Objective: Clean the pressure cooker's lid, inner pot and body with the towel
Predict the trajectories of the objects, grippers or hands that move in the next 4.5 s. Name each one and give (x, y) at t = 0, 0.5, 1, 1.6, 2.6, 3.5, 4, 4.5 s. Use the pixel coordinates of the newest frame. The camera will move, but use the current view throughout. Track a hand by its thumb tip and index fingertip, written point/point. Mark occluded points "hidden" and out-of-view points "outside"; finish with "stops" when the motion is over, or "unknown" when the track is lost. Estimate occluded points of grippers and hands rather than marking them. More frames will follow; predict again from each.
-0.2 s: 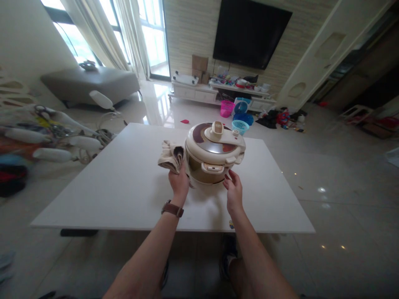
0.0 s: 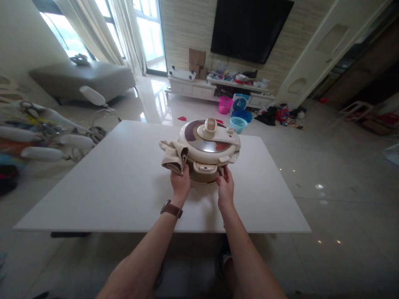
beige patterned towel: (175, 157) (175, 165) (179, 168) (180, 164) (192, 181) (174, 164) (180, 164) (176, 164)
left hand: (188, 165)/(184, 161) (188, 174)/(186, 170) (191, 175)/(190, 169) (193, 173)/(193, 168) (204, 185)/(201, 178) (185, 169)/(184, 163) (193, 173)/(193, 167) (188, 170)/(188, 165)

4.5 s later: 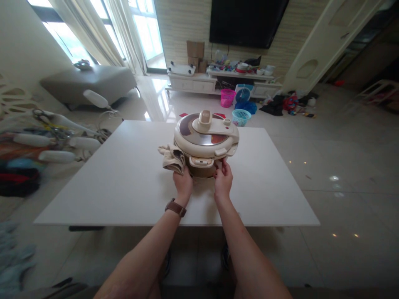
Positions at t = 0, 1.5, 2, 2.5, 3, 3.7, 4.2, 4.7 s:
beige patterned towel: (174, 159) (196, 177) (194, 176) (195, 176) (192, 173) (184, 174) (206, 199) (216, 172)
left hand: (186, 166)/(186, 160) (207, 182)/(208, 181) (205, 181)/(206, 179) (205, 180)/(205, 178) (203, 176)/(202, 174) (187, 173)/(185, 169) (199, 188)/(206, 186) (193, 172)/(194, 172)
right hand: (217, 169)/(222, 157) (218, 169)/(221, 157) (218, 169)/(221, 158) (218, 168)/(220, 159) (215, 168)/(218, 156) (222, 167)/(224, 162) (215, 181)/(212, 187) unknown

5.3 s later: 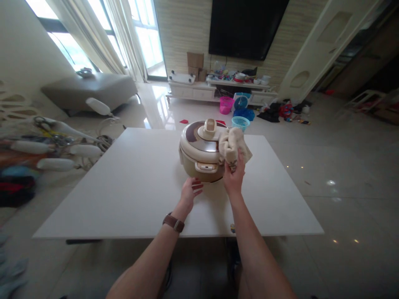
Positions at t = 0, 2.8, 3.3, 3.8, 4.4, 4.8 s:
beige patterned towel: (234, 147) (231, 175) (231, 171) (233, 171) (234, 159) (235, 148)
left hand: (194, 178)/(197, 179) (181, 176)/(182, 176) (183, 176)/(184, 175) (187, 177)/(188, 176) (189, 177)/(190, 177) (192, 178)/(192, 178)
right hand: (224, 163)/(232, 150) (233, 171)/(230, 169) (227, 173)/(227, 170) (229, 168)/(229, 166) unknown

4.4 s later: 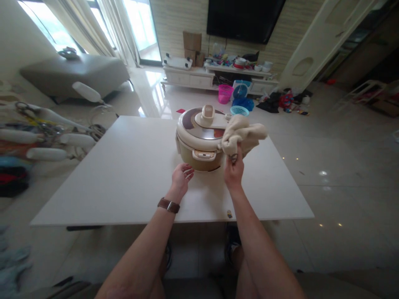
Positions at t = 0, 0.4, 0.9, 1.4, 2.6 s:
beige patterned towel: (232, 147) (233, 136) (222, 130) (223, 158) (244, 187)
left hand: (186, 166)/(187, 165) (189, 167)/(189, 167) (184, 166)/(184, 166) (182, 166)/(183, 166) (203, 156)/(205, 167)

